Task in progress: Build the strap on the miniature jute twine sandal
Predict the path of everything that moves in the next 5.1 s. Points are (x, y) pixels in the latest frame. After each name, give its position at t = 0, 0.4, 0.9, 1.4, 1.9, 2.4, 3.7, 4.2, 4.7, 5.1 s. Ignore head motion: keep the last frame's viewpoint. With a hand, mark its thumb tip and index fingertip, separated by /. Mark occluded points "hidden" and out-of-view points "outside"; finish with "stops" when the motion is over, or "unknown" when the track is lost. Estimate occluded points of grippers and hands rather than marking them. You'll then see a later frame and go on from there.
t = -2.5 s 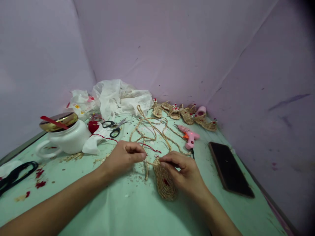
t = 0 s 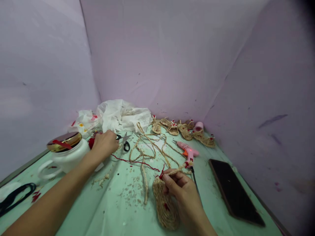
black-handled scissors: (123, 140) (138, 155) (147, 156) (139, 141) (125, 152) (135, 156) (157, 185) (159, 187) (154, 188) (119, 144)
short jute strap with red-tied ends: (175, 171) (174, 171) (174, 172) (175, 171) (174, 172) (179, 168) (181, 165) (177, 167) (176, 168) (179, 169)
left hand: (117, 140)/(115, 141) (126, 145)/(127, 148) (133, 156)/(136, 152) (132, 144)/(133, 145) (127, 146)/(120, 150) (138, 159)/(144, 155) (157, 200)/(158, 200) (158, 202)/(164, 205) (156, 196)/(163, 185) (119, 149)/(116, 148)
right hand: (162, 173)/(163, 176) (162, 175)/(163, 177) (161, 176)/(162, 178) (163, 173)/(163, 176) (162, 174)/(163, 177) (168, 169)/(169, 172) (175, 170)/(176, 151) (172, 176)/(172, 152) (172, 176)/(171, 154) (168, 171)/(169, 171)

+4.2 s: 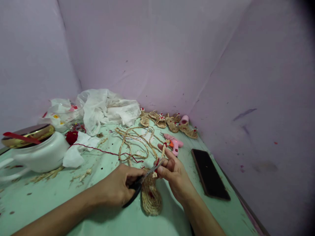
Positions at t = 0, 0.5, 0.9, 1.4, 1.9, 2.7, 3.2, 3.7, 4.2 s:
black-handled scissors: (142, 179) (137, 180) (102, 138) (94, 142) stops
short jute strap with red-tied ends: (162, 158) (161, 159) (164, 160) (153, 170) (154, 168) (147, 166) (144, 168) (150, 169) (177, 148)
long looped jute twine: (133, 142) (133, 142) (133, 142) (133, 142) (133, 142) (133, 142) (133, 142) (133, 142) (127, 134)
left hand: (142, 192)/(147, 195) (140, 187)/(147, 176) (102, 143)/(99, 142) (141, 171)/(142, 175) (119, 156)/(124, 146) (139, 164)/(135, 174) (140, 169)/(134, 176) (142, 169)/(142, 175) (126, 140)/(126, 137)
right hand: (157, 166)/(158, 143) (157, 167)/(157, 145) (153, 163)/(154, 162) (139, 176)/(143, 173) (142, 172)/(146, 173) (156, 159)/(156, 162) (151, 168)/(150, 171) (158, 168)/(158, 173) (178, 149)/(179, 151)

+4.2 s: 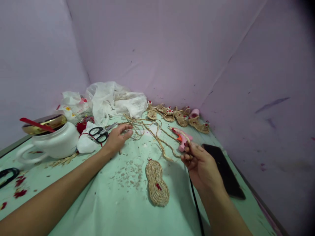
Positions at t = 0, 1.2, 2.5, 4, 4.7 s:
short jute strap with red-tied ends: (187, 140) (155, 159) (155, 167) (155, 169) (155, 170)
left hand: (133, 132)/(133, 129) (146, 160)/(148, 165) (142, 169)/(145, 172) (141, 172)/(143, 176) (141, 171)/(142, 176)
right hand: (189, 142)/(189, 143) (165, 164)/(160, 160) (166, 169)/(162, 169) (167, 172)/(161, 171) (167, 172)/(161, 170)

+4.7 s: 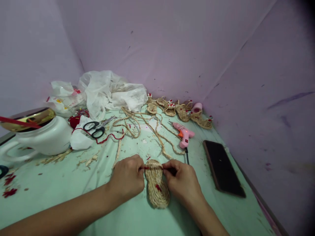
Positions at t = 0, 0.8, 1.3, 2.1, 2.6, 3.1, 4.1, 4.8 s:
coiled jute sandal sole: (157, 185) (157, 185) (157, 185) (157, 185) (157, 185) (156, 180) (154, 187) (151, 199)
short jute strap with red-tied ends: (154, 167) (154, 167) (154, 162) (155, 160) (150, 166) (141, 160) (145, 163) (148, 169)
left hand: (139, 168)/(141, 173) (140, 170)/(142, 175) (141, 164)/(143, 169) (143, 166)/(144, 170) (142, 161)/(145, 161) (145, 152)/(142, 158) (154, 171)/(151, 170) (151, 178)/(150, 179)
right hand: (166, 169)/(160, 167) (167, 172)/(161, 170) (168, 166)/(162, 163) (165, 166)/(162, 163) (161, 172)/(159, 168) (157, 176)/(164, 171) (151, 177)/(154, 174) (156, 179)/(155, 180)

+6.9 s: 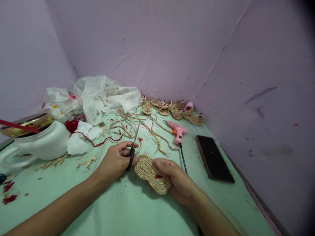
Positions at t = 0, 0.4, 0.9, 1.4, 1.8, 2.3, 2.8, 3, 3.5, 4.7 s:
black-handled scissors: (132, 150) (135, 152) (130, 153) (135, 156) (129, 152) (140, 165) (137, 162) (137, 161) (134, 155) (135, 148)
coiled jute sandal sole: (153, 174) (153, 175) (158, 164) (161, 165) (149, 155) (153, 160) (154, 168) (152, 168) (154, 159) (148, 173)
left hand: (144, 159)/(138, 148) (145, 161)/(140, 149) (138, 152)/(137, 151) (140, 164)/(140, 156) (142, 161)/(135, 149) (152, 174)/(143, 160) (149, 169)/(141, 157) (148, 170)/(141, 157) (144, 163)/(137, 150) (145, 157)/(140, 146)
right hand: (154, 160)/(146, 166) (150, 169)/(149, 165) (166, 147)/(157, 155) (160, 155)/(158, 158) (168, 149)/(158, 150) (163, 152)/(157, 148) (161, 154)/(155, 151) (160, 157)/(155, 152) (161, 158)/(162, 149) (150, 162)/(148, 160)

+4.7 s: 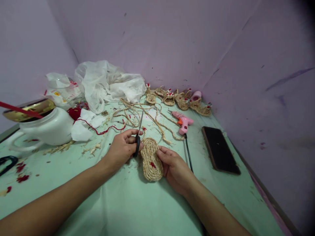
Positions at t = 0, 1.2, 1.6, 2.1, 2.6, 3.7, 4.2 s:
black-handled scissors: (138, 136) (144, 161) (142, 160) (139, 157) (141, 164) (141, 154) (143, 152)
coiled jute sandal sole: (152, 161) (164, 158) (163, 158) (161, 158) (159, 156) (158, 158) (153, 152)
left hand: (148, 145)/(143, 135) (137, 170)/(148, 164) (133, 168)/(147, 158) (145, 158)/(145, 168) (147, 167)/(144, 172) (138, 150)/(148, 162) (132, 143)/(153, 160)
right hand: (154, 151)/(151, 149) (161, 147)/(166, 146) (161, 148)/(165, 148) (161, 149)/(165, 150) (162, 150)/(162, 151) (160, 151)/(161, 152) (159, 153)/(160, 153)

